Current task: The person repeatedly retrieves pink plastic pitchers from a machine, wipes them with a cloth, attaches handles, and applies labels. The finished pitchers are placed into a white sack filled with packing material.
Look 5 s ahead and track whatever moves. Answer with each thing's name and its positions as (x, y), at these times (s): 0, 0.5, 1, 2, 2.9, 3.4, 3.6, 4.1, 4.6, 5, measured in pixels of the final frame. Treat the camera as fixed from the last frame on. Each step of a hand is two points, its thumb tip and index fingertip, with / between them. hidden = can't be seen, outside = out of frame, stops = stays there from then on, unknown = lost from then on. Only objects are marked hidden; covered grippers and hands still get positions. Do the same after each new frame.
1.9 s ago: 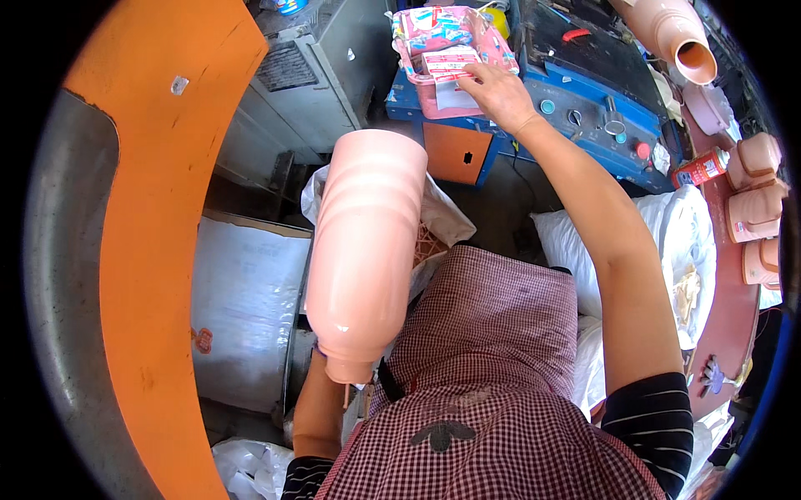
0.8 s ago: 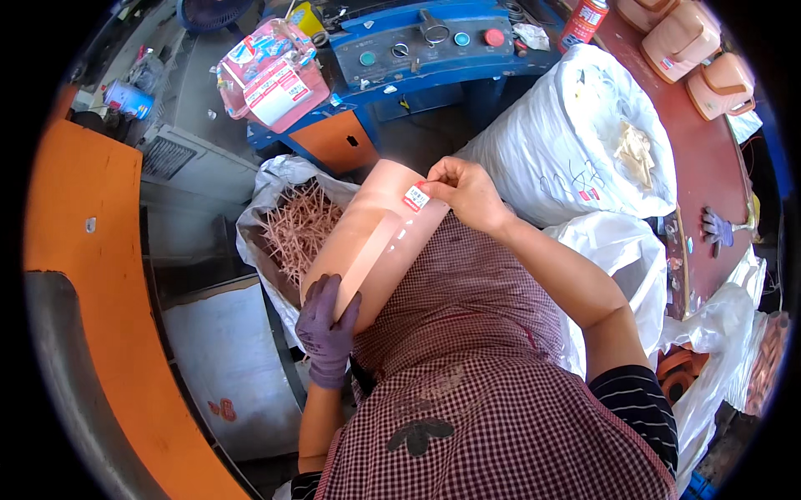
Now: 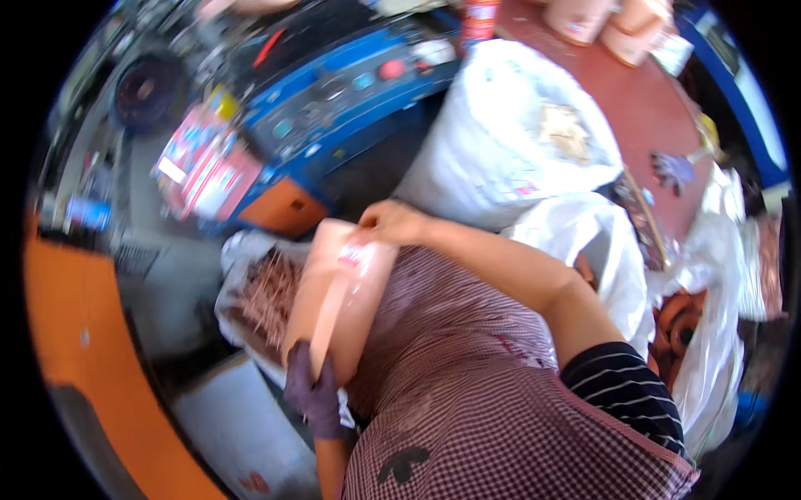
pink plastic pitcher: (340, 300) (323, 268) (388, 288) (337, 301) (334, 287) (349, 258) (327, 275) (298, 301) (292, 380) (299, 400)
red and white label sticker: (353, 255) (342, 233) (328, 205) hidden hidden (338, 169) (410, 229) hidden hidden hidden
beige wiping cloth: (564, 130) (562, 129) (377, 179) (327, 261) (504, 92) (542, 112) stops
thin pink plastic stick: hidden hidden hidden hidden hidden hidden hidden (161, 319) (244, 387) hidden
left hand: (324, 358)/(303, 344) (251, 319)/(266, 305) (305, 341)/(307, 327) (319, 328)/(335, 333) (310, 307)/(327, 306) (275, 298)/(269, 282) (288, 331)/(245, 299) (178, 317)/(180, 280) (310, 435)/(273, 320) (317, 426)/(235, 326)
right hand: (352, 239)/(365, 224) (563, 129)/(562, 119) (397, 169)/(390, 159) (371, 270)/(344, 249) (524, 102)/(519, 94) (438, 162)/(421, 165) (413, 250)/(402, 243) (432, 306)/(410, 286) (317, 433)/(294, 415) (355, 418)/(328, 405)

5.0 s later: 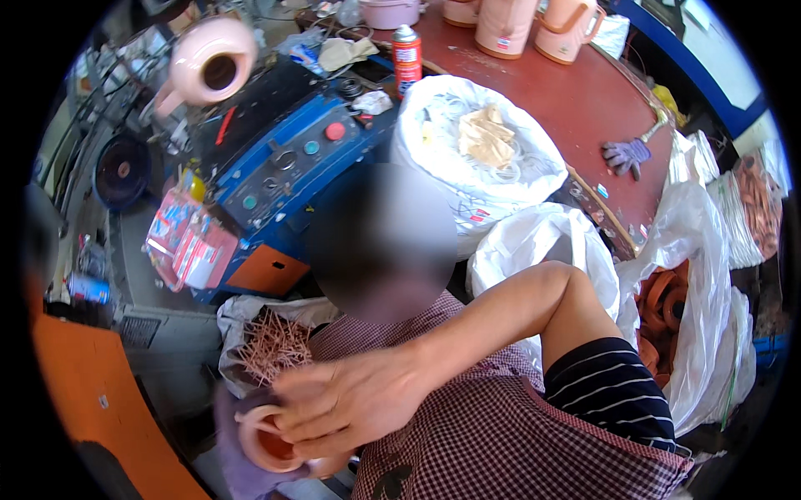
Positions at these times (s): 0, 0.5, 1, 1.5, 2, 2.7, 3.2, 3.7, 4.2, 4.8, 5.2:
pink plastic pitcher: (294, 431) (223, 389) (307, 328) (302, 343) (301, 340) (305, 345) (271, 347) (102, 234) (207, 56) (210, 55) (201, 61)
pink plastic pitcher: (209, 62) (209, 62) (209, 62) hidden hidden hidden (196, 62) (316, 171) (424, 309) (410, 299) (477, 314)
white sealing ring: hidden hidden (401, 184) (328, 341) (320, 342) (316, 355) (259, 361) hidden hidden hidden hidden
left hand: (313, 452)/(234, 374) (200, 407)/(129, 397) (346, 332)/(280, 302) (365, 344)/(302, 311) (361, 344)/(307, 309) (364, 361)/(291, 320) (298, 362)/(229, 334) unknown
right hand: (337, 440)/(313, 430) (520, 163)/(526, 165) (411, 207)/(397, 193) (348, 357)/(328, 350) (343, 348)/(340, 349) (339, 358)/(329, 358) (242, 98)/(220, 53) (427, 268)/(417, 206) (436, 290)/(432, 233) (426, 272)/(431, 222) (413, 296)/(431, 246)

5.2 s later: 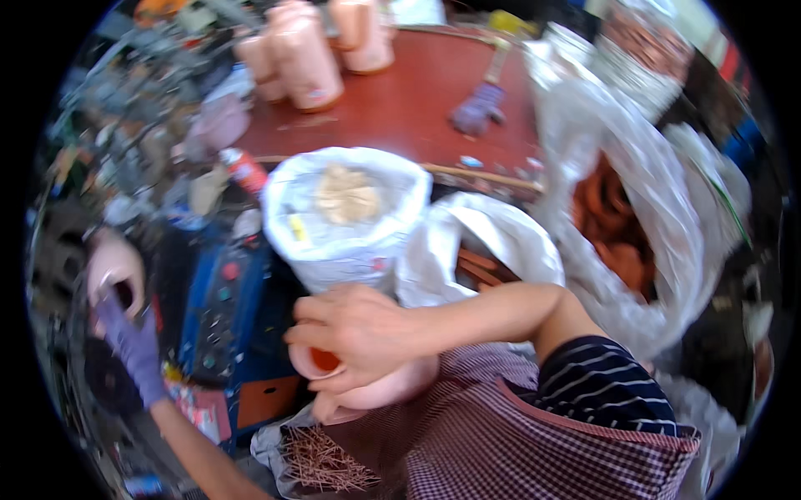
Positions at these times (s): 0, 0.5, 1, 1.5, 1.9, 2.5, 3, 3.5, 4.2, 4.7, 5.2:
pink plastic pitcher: (369, 369) (369, 361) (344, 384) (298, 413) (330, 410) (315, 400) (346, 416) (343, 400) (382, 411) (325, 414) (376, 386)
brown round pitcher base: hidden hidden hidden (432, 390) (354, 316) (325, 311) (414, 352) (413, 351) hidden hidden hidden
brown U-shaped handle: hidden hidden hidden hidden hidden hidden hidden (485, 243) (286, 300) (257, 272) (270, 296)
left hand: (152, 296)/(121, 268) (320, 387)/(274, 322) (314, 404)/(266, 363) (273, 487)/(265, 475) (312, 489)/(310, 469) (304, 484)/(294, 470) (260, 465)/(234, 450) (301, 441)/(235, 404) (415, 432)/(361, 371) (337, 437)/(249, 416) (360, 415)/(288, 370)
right hand: (327, 376)/(315, 335) (589, 215)/(592, 213) (597, 170)/(598, 155) (447, 393)/(427, 385) (352, 305)/(356, 305) (347, 320)/(337, 310) (443, 275)/(450, 283) (500, 254)/(498, 253) (256, 255)/(237, 234) (305, 306)/(310, 327) (340, 304)/(336, 324)

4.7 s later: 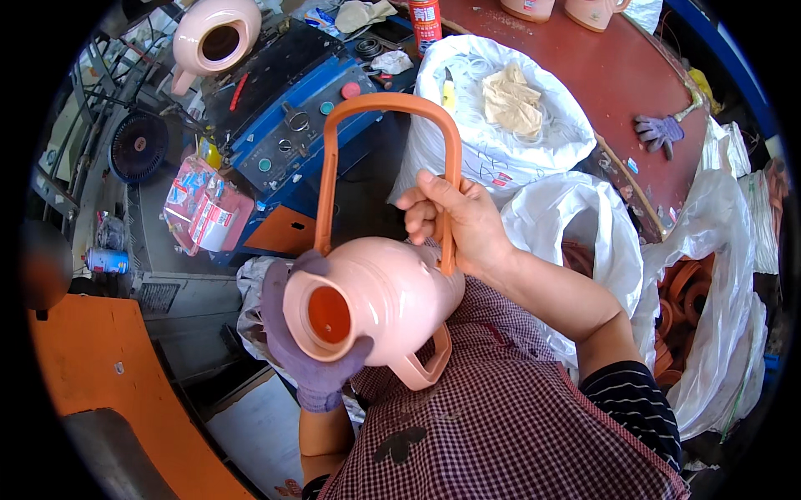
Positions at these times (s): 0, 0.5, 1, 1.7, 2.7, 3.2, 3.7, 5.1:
pink plastic pitcher: (376, 304) (441, 300) (458, 298) (484, 126) hidden hidden hidden hidden
pink plastic pitcher: hidden hidden hidden hidden hidden hidden (288, 489) (290, 449)
brown U-shaped handle: (390, 105) (386, 139) (410, 128) outside hidden hidden hidden hidden
left hand: (372, 337)/(276, 261) (436, 333)/(374, 233) (371, 222)/(390, 247) (293, 69)/(362, 90) (311, 338)/(311, 338) (333, 459)/(331, 466) (339, 461)/(328, 467) (290, 461)/(280, 460)
right hand: (424, 172)/(410, 197) (468, 194)/(437, 210) (494, 198)/(462, 206) (508, 216)/(509, 182) (557, 30)/(560, 25) (503, 56)/(500, 48) (372, 178)/(365, 180) (228, 197)/(220, 192)

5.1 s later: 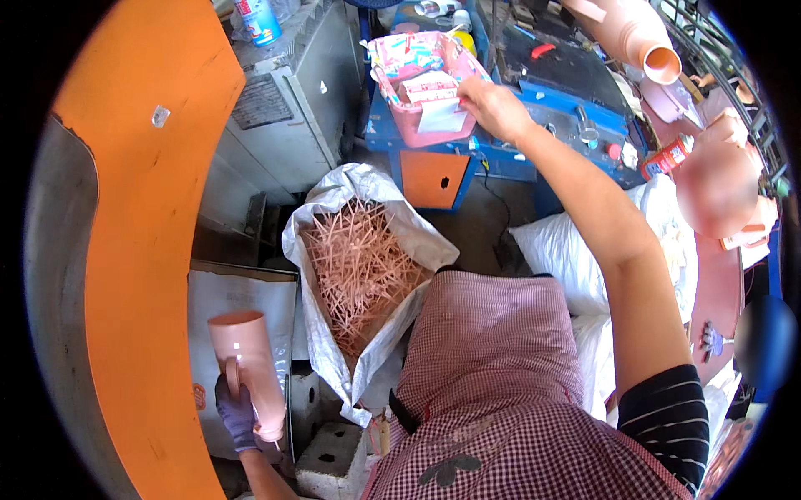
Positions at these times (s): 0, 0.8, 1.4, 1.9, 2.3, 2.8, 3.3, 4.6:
pink plastic pitcher: (248, 372) (443, 292) (463, 309) (480, 308) (519, 313) (515, 320) (520, 305) (509, 305)
red and white label sticker: hidden (544, 280) (510, 296) (505, 282) (546, 284) (546, 281) (546, 278) (537, 285)
beige wiping cloth: (668, 253) (668, 253) (668, 253) (668, 253) (658, 241) (541, 282) (508, 316) (651, 215)
thin pink plastic stick: (278, 444) (307, 419) (353, 376) (374, 383) (391, 388) (413, 394) (409, 403) hidden
left hand: (240, 385)/(227, 375) (416, 292)/(404, 268) (467, 327)/(460, 308) (462, 318)/(456, 295) (484, 323)/(472, 298) (503, 340)/(492, 319) (491, 338)/(471, 316) (481, 323)/(475, 302)
right hand: (463, 105)/(460, 93) (556, 274)/(557, 275) (518, 289)/(520, 290) (542, 296)/(537, 283) (659, 239)/(663, 238) (537, 324)/(537, 313) (530, 340)/(522, 335) (651, 224)/(643, 221)

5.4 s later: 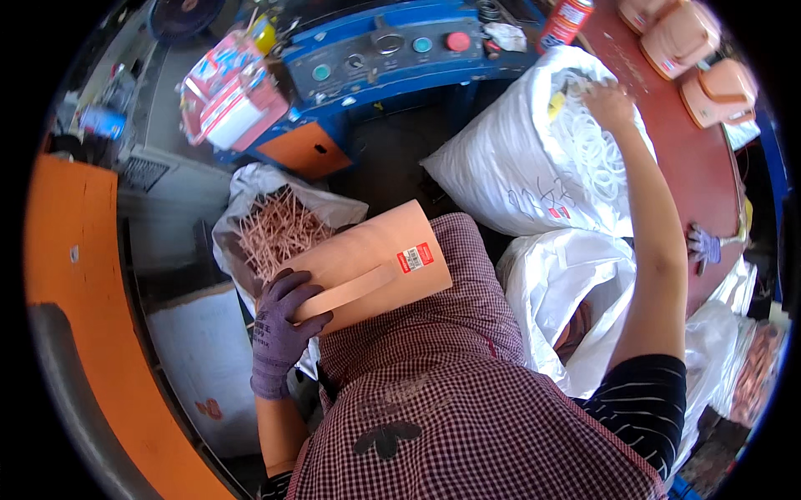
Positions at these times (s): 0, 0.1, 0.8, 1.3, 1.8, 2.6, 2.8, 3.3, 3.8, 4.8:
pink plastic pitcher: outside outside outside outside outside hidden hidden hidden hidden (463, 156)
pink plastic pitcher: (363, 269) (355, 276) (326, 299) (243, 306) (290, 339) (165, 285) (302, 269) (325, 271) (333, 261) hidden
white sealing ring: hidden hidden hidden hidden hidden hidden (600, 122) (361, 282) (363, 273) hidden
thin pink plastic stick: hidden hidden hidden (130, 237) (262, 352) hidden hidden hidden hidden hidden
left hand: (326, 318)/(316, 290) (324, 332)/(314, 304) (203, 294)/(221, 258) (146, 277)/(166, 188) (312, 373)/(301, 268) (165, 301)/(71, 284) (348, 289)/(266, 222) (396, 293)/(343, 238) (391, 292)/(354, 235) unknown
right hand: (587, 93)/(595, 84) (579, 82)/(589, 79) (402, 336)/(387, 328) (358, 282)/(327, 257) (302, 396)/(300, 373) (653, 132)/(658, 136) (602, 111)/(596, 109) (376, 306)/(347, 297) (393, 306)/(391, 304) (554, 329)/(656, 197)

